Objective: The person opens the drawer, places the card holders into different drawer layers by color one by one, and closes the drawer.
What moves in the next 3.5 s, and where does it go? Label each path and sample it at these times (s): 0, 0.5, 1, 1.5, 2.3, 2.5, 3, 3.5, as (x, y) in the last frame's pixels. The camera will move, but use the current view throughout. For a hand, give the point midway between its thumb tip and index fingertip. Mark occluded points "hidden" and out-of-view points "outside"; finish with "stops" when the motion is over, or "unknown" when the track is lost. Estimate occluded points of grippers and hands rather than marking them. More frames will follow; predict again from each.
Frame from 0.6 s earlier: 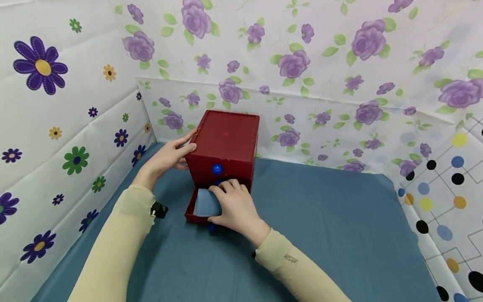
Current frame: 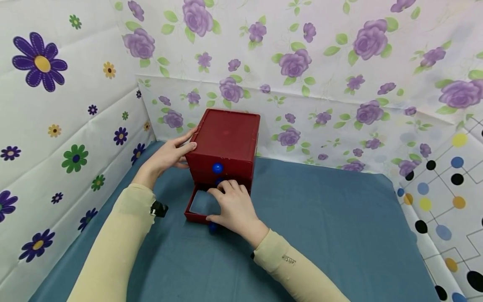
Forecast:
red drawer with blue knob: (214, 212) (214, 212) (214, 212) (214, 212) (217, 211) (217, 210) (220, 200) (222, 195)
right hand: (206, 203) (207, 203) (210, 222) (213, 229) (211, 226) (212, 224) (216, 211) (219, 200)

